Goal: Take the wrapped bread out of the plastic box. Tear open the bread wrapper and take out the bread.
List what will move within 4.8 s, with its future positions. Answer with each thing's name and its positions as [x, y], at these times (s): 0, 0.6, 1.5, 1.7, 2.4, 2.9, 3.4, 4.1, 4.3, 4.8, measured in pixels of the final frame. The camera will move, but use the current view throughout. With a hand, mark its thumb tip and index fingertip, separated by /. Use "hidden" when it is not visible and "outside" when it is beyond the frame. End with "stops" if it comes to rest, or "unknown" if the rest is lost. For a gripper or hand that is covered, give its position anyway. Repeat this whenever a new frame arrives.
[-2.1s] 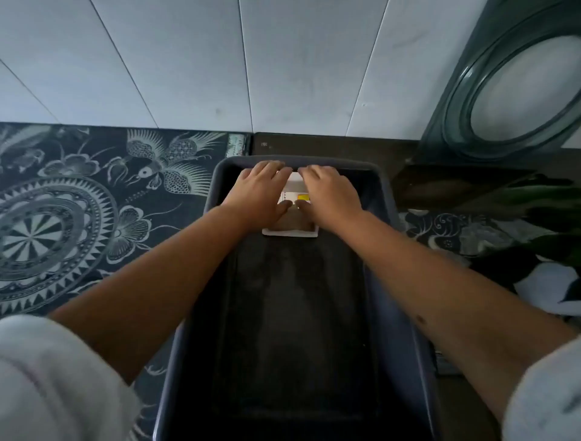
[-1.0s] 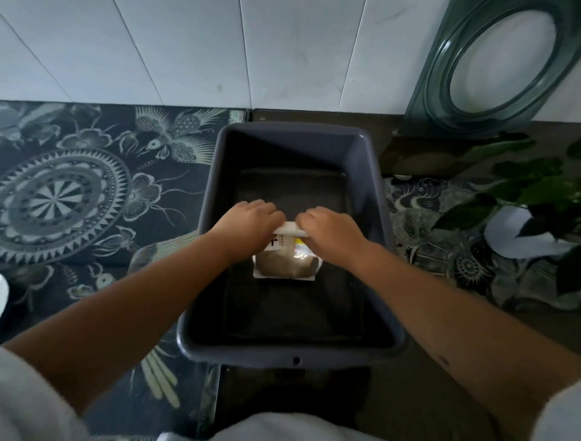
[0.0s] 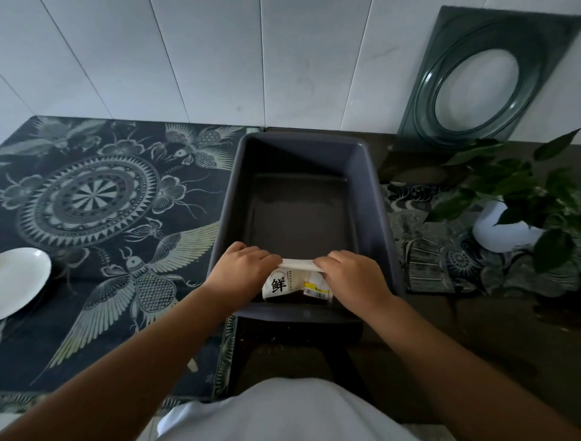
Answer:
white paper bread bag: [297, 280] [301, 280] [299, 281] [301, 280] [301, 281] [302, 272] [294, 256] [305, 250] [301, 247] [297, 251]
stack of bread slices: hidden hidden hidden hidden hidden [295, 275] [298, 260] [302, 241] [302, 241] hidden
left hand: [262, 276]/[273, 263] [271, 282]/[283, 268] [262, 290]/[279, 270] [285, 295]/[283, 268] [281, 287]/[283, 279] [291, 291]/[295, 287] [292, 293]/[304, 268] [276, 259]/[272, 245] [266, 244]/[280, 240] [264, 246]/[281, 246]
right hand: [324, 275]/[321, 267] [314, 274]/[323, 279] [315, 274]/[327, 288] [313, 282]/[311, 270] [318, 278]/[321, 291] [320, 250]/[314, 261] [297, 263]/[296, 254] [346, 284]/[360, 256] [317, 253]/[334, 253] [287, 250]/[289, 246]

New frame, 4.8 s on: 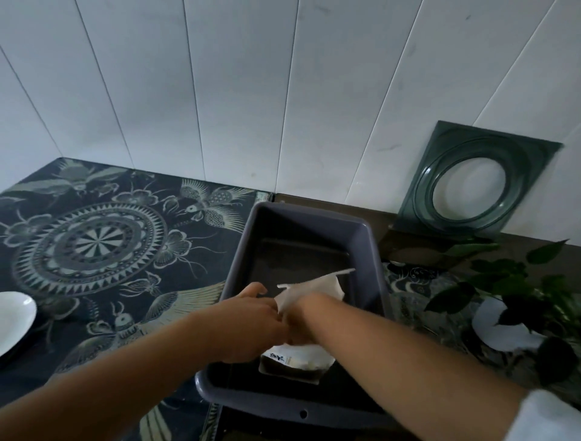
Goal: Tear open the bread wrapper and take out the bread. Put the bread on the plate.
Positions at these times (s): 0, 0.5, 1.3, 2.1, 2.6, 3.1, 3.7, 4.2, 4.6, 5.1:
white paper bread bag: [300, 338] [311, 329] [301, 353] [345, 369] [345, 369] [345, 369] hidden hidden hidden hidden
stack of bread slices: hidden hidden [310, 307] [340, 329] [368, 404] outside hidden hidden hidden hidden
left hand: [268, 331]/[286, 332] [286, 361]/[286, 339] [303, 332]/[291, 251] [332, 288]/[333, 282] [349, 423]/[333, 364] outside unknown
right hand: [288, 332]/[290, 326] [274, 324]/[272, 316] [310, 298]/[299, 279] [353, 329]/[350, 294] [389, 397]/[361, 363] outside unknown

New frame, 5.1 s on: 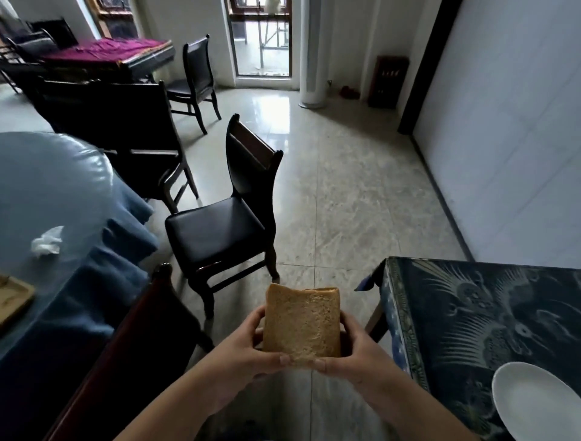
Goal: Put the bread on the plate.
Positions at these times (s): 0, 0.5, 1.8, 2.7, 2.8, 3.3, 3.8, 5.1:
stack of bread slices: [302, 325] [365, 250] [540, 398] outside outside outside outside [560, 411]
left hand: [290, 370]/[281, 306] [342, 262]/[358, 242] [504, 380]/[539, 376] [565, 401]/[576, 396] [560, 400]/[570, 391] [554, 399]/[566, 389] [546, 396]/[560, 386] [516, 395]/[528, 388]
right hand: [311, 373]/[321, 313] [352, 266]/[383, 256] [511, 390]/[560, 427] [564, 411]/outside [563, 412]/outside [562, 403]/outside [554, 410]/outside [518, 400]/[553, 440]

